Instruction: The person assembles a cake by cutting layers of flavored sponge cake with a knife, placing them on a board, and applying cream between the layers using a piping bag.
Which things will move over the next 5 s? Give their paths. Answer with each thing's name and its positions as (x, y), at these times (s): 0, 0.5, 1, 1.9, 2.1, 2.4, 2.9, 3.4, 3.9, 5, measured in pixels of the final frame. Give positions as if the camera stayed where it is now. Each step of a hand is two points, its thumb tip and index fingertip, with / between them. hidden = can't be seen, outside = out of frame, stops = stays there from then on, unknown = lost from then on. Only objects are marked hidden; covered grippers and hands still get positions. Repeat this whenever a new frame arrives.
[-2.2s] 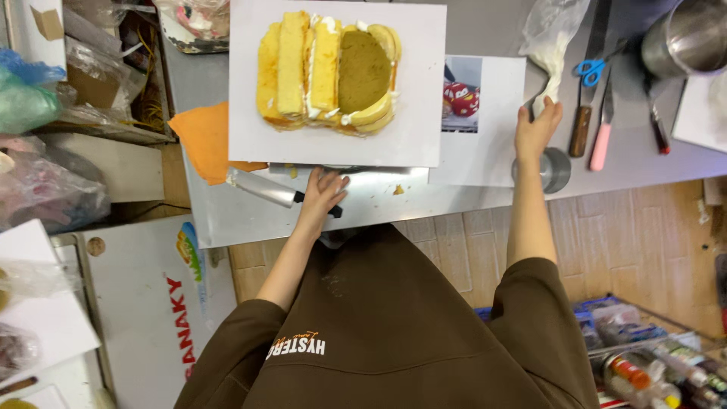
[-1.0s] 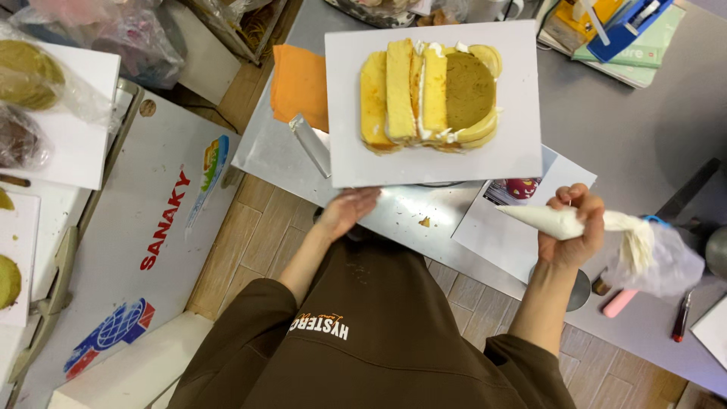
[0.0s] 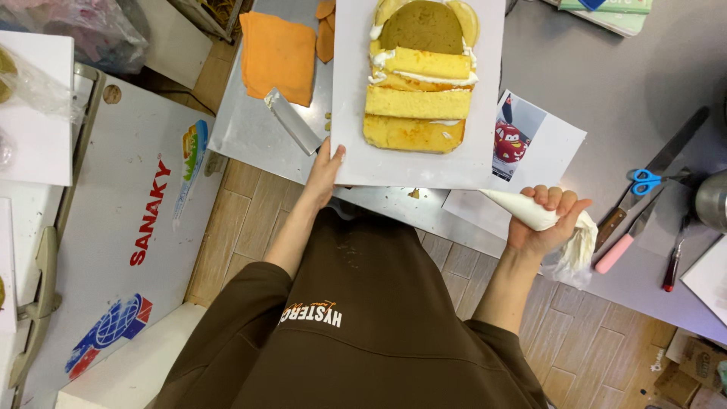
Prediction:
layered sponge cake on white board: (420, 82) (426, 68) (429, 66) (416, 67) (421, 69) (426, 70) (427, 73) (425, 69) (428, 73) (420, 74)
piping bag of white cream: (551, 219) (530, 218) (476, 249) (492, 272) (527, 258) (542, 232) (527, 246) (462, 219) (468, 208) (473, 176)
left hand: (343, 143)/(348, 136) (361, 133)/(354, 100) (380, 112)/(403, 99) (331, 130)/(321, 106) (331, 135)/(314, 108) (351, 139)/(326, 102) (368, 143)/(344, 87) (387, 158)/(364, 111) (410, 147)/(426, 121) (373, 148)/(355, 118)
right hand: (594, 207)/(561, 216) (521, 193)/(504, 199) (429, 191)/(424, 192) (474, 200)/(469, 195) (504, 200)/(500, 197) (540, 206)/(536, 192) (530, 222)/(507, 227) (469, 195)/(451, 207) (477, 185)/(458, 197) (504, 161)/(473, 165)

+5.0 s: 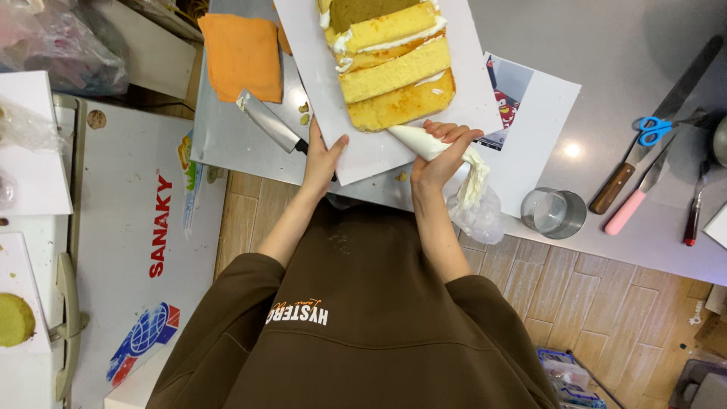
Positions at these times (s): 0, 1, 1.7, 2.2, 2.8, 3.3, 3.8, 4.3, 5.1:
piping bag of white cream: (452, 153) (479, 142) (472, 153) (470, 146) (507, 143) (503, 125) (527, 135) (524, 121) (542, 133)
left hand: (346, 138)/(325, 109) (377, 152)/(350, 128) (384, 153)/(359, 132) (385, 154)/(360, 133) (381, 153)/(358, 133) (376, 152)/(354, 132) (372, 153)/(349, 132) (365, 153)/(341, 129) (358, 150)/(335, 125)
right hand: (483, 134)/(451, 142) (518, 125)/(481, 137) (512, 141)/(475, 149) (503, 126)/(469, 142) (551, 135)/(509, 142) (538, 106)/(501, 119) (567, 118)/(526, 128) (560, 103)/(520, 114) (575, 112)/(551, 125)

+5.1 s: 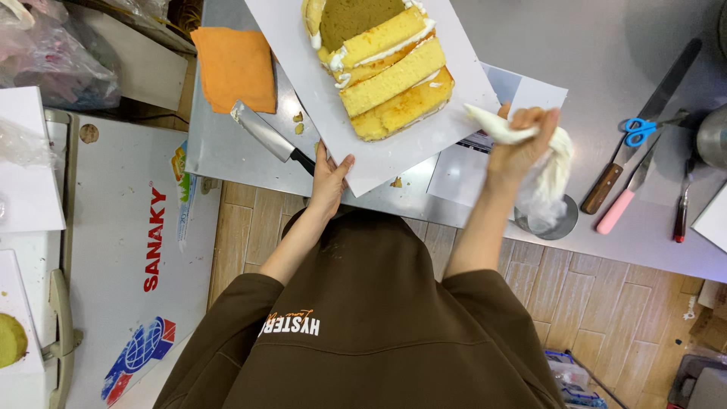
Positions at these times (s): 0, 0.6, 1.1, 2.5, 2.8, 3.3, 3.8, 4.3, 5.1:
layered sponge cake on white board: (375, 61) (374, 64) (375, 62) (375, 58) (377, 57) (376, 55) (377, 53) (374, 46) (376, 62)
piping bag of white cream: (532, 136) (478, 136) (486, 132) (485, 113) (487, 109) (487, 108) (491, 105) (544, 157) (486, 175)
left hand: (352, 156)/(329, 133) (363, 160)/(348, 142) (377, 159)/(359, 142) (347, 166)/(348, 159) (348, 165)/(348, 158) (348, 166)/(348, 158) (347, 166)/(349, 158) (300, 145)/(315, 151) (397, 167)/(391, 114)
right hand: (563, 116)/(540, 128) (520, 126)/(481, 135) (530, 118)/(490, 132) (529, 101)/(493, 102) (523, 88)/(487, 95) (518, 80)/(480, 90) (519, 67)/(481, 85) (563, 126)/(535, 142) (451, 159)/(432, 154)

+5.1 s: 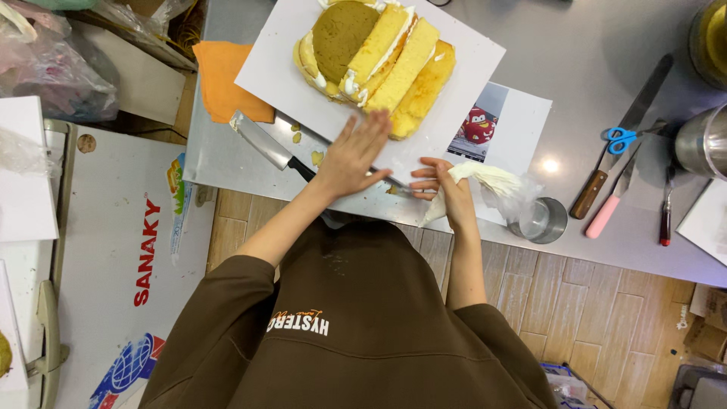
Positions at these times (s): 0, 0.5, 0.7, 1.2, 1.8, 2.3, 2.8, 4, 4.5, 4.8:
layered sponge cake on white board: (371, 73) (373, 70) (375, 70) (375, 70) (374, 65) (377, 72) (370, 66) (373, 49) (376, 45) (372, 41)
piping bag of white cream: (477, 180) (468, 180) (493, 179) (511, 171) (518, 194) (477, 192) (485, 172) (476, 154) (470, 114) (451, 96)
left hand: (391, 172)/(386, 121) (422, 168)/(423, 119) (415, 173)/(417, 125) (425, 171)/(437, 119) (351, 162)/(330, 117) (330, 164)/(305, 121) (322, 155)/(300, 124) (285, 118)/(268, 89) (284, 115)/(278, 97) (289, 117)/(283, 98)
right hand: (443, 164)/(425, 161) (436, 161)/(418, 158) (472, 155)/(454, 148) (481, 148)/(479, 132) (496, 169)/(483, 154) (437, 177)/(424, 177) (469, 171)/(467, 157) (528, 159)/(483, 124) (410, 114)/(419, 93) (386, 91)/(394, 77)

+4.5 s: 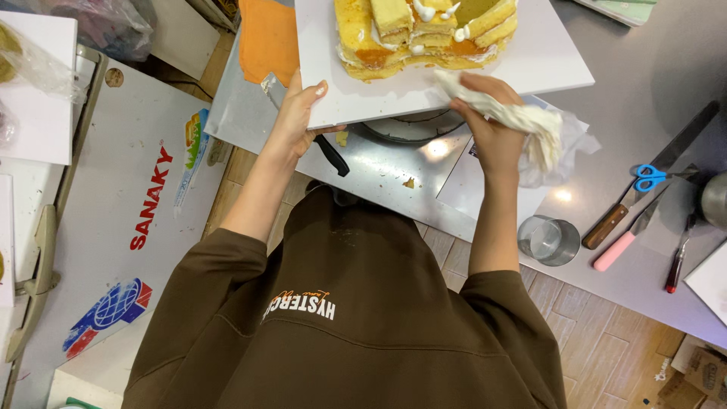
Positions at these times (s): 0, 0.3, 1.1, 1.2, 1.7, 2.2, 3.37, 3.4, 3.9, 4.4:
layered sponge cake on white board: (432, 27) (430, 22) (424, 27) (423, 26) (426, 29) (435, 41) (438, 49) (437, 50) (441, 51) (442, 47)
piping bag of white cream: (513, 116) (499, 94) (489, 121) (487, 122) (488, 128) (514, 103) (516, 119) (516, 118) (522, 115) (535, 108)
left hand: (323, 82)/(320, 63) (329, 84)/(325, 65) (333, 92)/(319, 61) (334, 94)/(319, 64) (340, 99)/(324, 70) (361, 114)/(346, 86) (405, 157)/(398, 143) (405, 157)/(398, 144) (389, 167)/(393, 162) (342, 84)/(331, 60)
right hand: (452, 104)/(466, 85) (433, 76)/(445, 63) (425, 82)/(427, 76) (425, 79)/(429, 78) (436, 88)/(447, 79) (541, 67)/(496, 89) (541, 79)/(507, 90) (541, 78)/(508, 89) (550, 90)/(509, 90) (553, 65)/(513, 81)

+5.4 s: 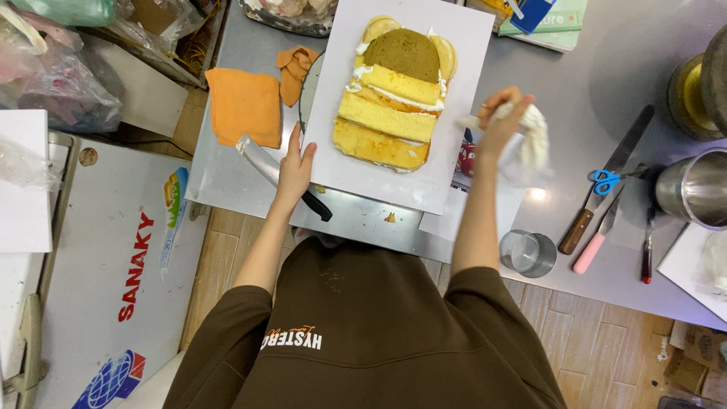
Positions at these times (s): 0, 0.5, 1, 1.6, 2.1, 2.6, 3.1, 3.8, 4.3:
layered sponge cake on white board: (395, 97) (392, 90) (392, 90) (392, 90) (387, 96) (387, 91) (390, 76) (397, 103) (394, 105)
piping bag of white cream: (525, 125) (431, 186) (309, 218) (181, 211) (402, 238) (429, 289) (422, 220) (421, 195) (432, 186)
left hand: (313, 145)/(297, 124) (424, 228)/(423, 160) (292, 223)/(286, 208) (257, 245)/(238, 247) (299, 196)/(303, 141) (292, 148)/(295, 125) (272, 126)/(264, 88) (300, 173)/(282, 126) (301, 176)/(282, 130)
right hand: (534, 101)/(498, 108) (362, 220)/(364, 195) (257, 208)/(248, 191) (148, 177)/(137, 163) (411, 209)/(390, 217) (449, 266)/(424, 271) (426, 192)/(402, 175) (425, 167)/(412, 165) (432, 162)/(416, 158)

